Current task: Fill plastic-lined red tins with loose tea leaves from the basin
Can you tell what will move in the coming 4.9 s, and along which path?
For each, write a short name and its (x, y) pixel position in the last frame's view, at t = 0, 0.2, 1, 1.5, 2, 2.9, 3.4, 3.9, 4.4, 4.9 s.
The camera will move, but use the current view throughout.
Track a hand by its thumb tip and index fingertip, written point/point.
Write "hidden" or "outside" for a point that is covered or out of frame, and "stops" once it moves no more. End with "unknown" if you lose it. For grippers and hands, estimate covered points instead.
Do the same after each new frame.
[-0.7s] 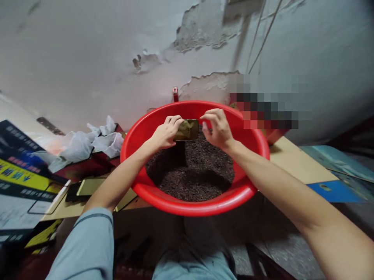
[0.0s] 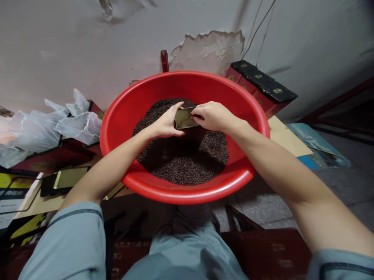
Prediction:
open red tea tin: (187, 123) (188, 121) (199, 112) (202, 113) (206, 106) (207, 104) (206, 105) (207, 107) (207, 107) (210, 96)
left hand: (185, 135)/(187, 104) (188, 132)/(190, 105) (203, 174)/(210, 168) (172, 166)/(177, 159) (157, 139)/(165, 136) (180, 178)/(186, 167) (148, 150)/(157, 144) (184, 182)/(195, 163) (183, 162)/(197, 148) (183, 139)/(193, 139)
right hand: (190, 119)/(189, 119) (190, 128)/(191, 124) (197, 114)/(196, 110) (198, 113)/(198, 110) (198, 107)/(195, 102) (206, 106)/(203, 102) (204, 105)/(203, 99) (204, 106)/(202, 101) (200, 107)/(201, 99) (206, 98)/(207, 89)

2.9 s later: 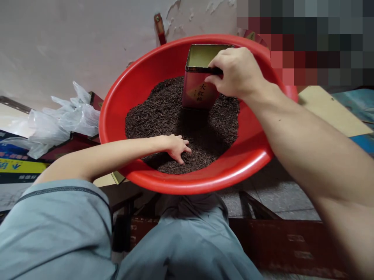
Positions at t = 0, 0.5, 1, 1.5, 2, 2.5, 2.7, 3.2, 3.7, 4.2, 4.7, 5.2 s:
open red tea tin: (202, 77) (199, 78) (199, 81) (194, 80) (198, 62) (207, 49) (208, 53) (202, 61) (207, 55) (201, 65) (184, 136) (190, 135)
left hand: (182, 166)/(190, 155) (148, 138)/(158, 132) (187, 169)/(200, 149) (188, 148)/(203, 133) (188, 124)/(198, 123) (189, 110)/(198, 97) (192, 124)/(199, 113) (194, 168)/(191, 159) (200, 156)/(198, 157) (192, 123)/(203, 125) (171, 110)/(173, 111) (170, 116)/(177, 116)
right hand: (207, 81)/(203, 76) (204, 79)/(203, 72) (204, 81)/(201, 75) (198, 83)/(199, 72) (204, 70)/(206, 56) (214, 61)/(218, 49) (213, 63)/(218, 48) (206, 70)/(206, 59) (209, 64)/(210, 52) (206, 72)/(208, 64) (175, 114)/(174, 114) (187, 119)/(182, 123)

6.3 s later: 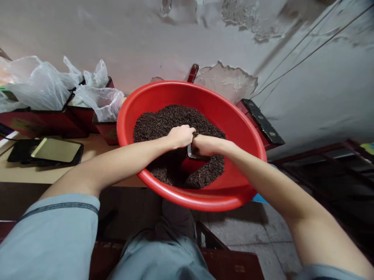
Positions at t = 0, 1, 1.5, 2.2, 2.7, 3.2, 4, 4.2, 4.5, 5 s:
open red tea tin: (196, 156) (203, 156) (198, 159) stops
translucent plastic liner bag: hidden (216, 141) (223, 135) (218, 139) (221, 138) (215, 137) (204, 142) (208, 140) (203, 141) (199, 146)
left hand: (190, 134)/(193, 134) (197, 136)/(204, 135) (189, 140)/(199, 133) (207, 137)/(205, 131) (207, 133)/(210, 134) (198, 117)/(196, 122) (188, 146)/(199, 132) (188, 142)/(200, 122) (183, 147)/(194, 126) (184, 156)/(191, 136)

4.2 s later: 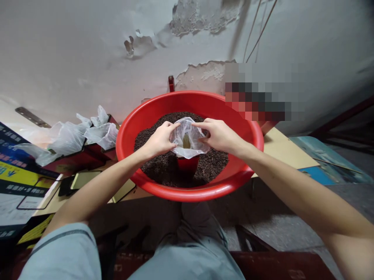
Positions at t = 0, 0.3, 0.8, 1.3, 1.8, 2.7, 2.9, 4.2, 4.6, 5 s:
open red tea tin: (188, 160) (188, 160) (187, 159) (185, 164) (182, 165) (186, 152) (189, 162) stops
translucent plastic liner bag: (188, 138) (187, 140) (187, 145) (185, 149) (185, 150) (188, 151) (186, 150) hidden (183, 150) (187, 149)
left hand: (174, 145)/(181, 124) (171, 150)/(179, 129) (175, 158)/(182, 138) (179, 162)/(180, 142) (173, 168)/(177, 144) unknown
right hand: (200, 138)/(190, 126) (200, 146)/(193, 134) (201, 157)/(186, 144) (197, 165)/(187, 141) (200, 156)/(186, 139) (192, 144)/(191, 143) (192, 134)/(191, 134) unknown

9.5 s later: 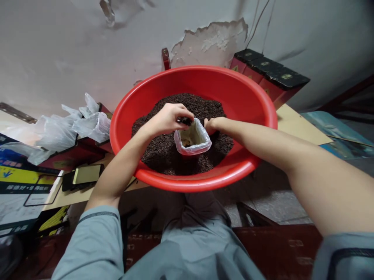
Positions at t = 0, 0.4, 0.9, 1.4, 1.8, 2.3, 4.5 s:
left hand: (186, 127)/(192, 122) (186, 137)/(198, 136) (164, 122)/(159, 104) (155, 132)/(159, 123) (178, 119)/(182, 115) (168, 124)/(170, 109) (182, 125)/(187, 115)
right hand: (202, 139)/(203, 123) (202, 134)/(203, 123) (196, 107)/(190, 107) (192, 122)/(187, 119) (210, 133)/(209, 122) (203, 123)/(201, 121) (209, 134)/(208, 133)

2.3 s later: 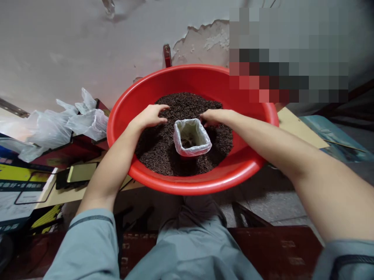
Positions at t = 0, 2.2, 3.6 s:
left hand: (167, 123)/(170, 108) (182, 125)/(188, 115) (186, 131)/(193, 136)
right hand: (203, 123)/(201, 121) (208, 135)/(207, 134) (205, 131)/(206, 131)

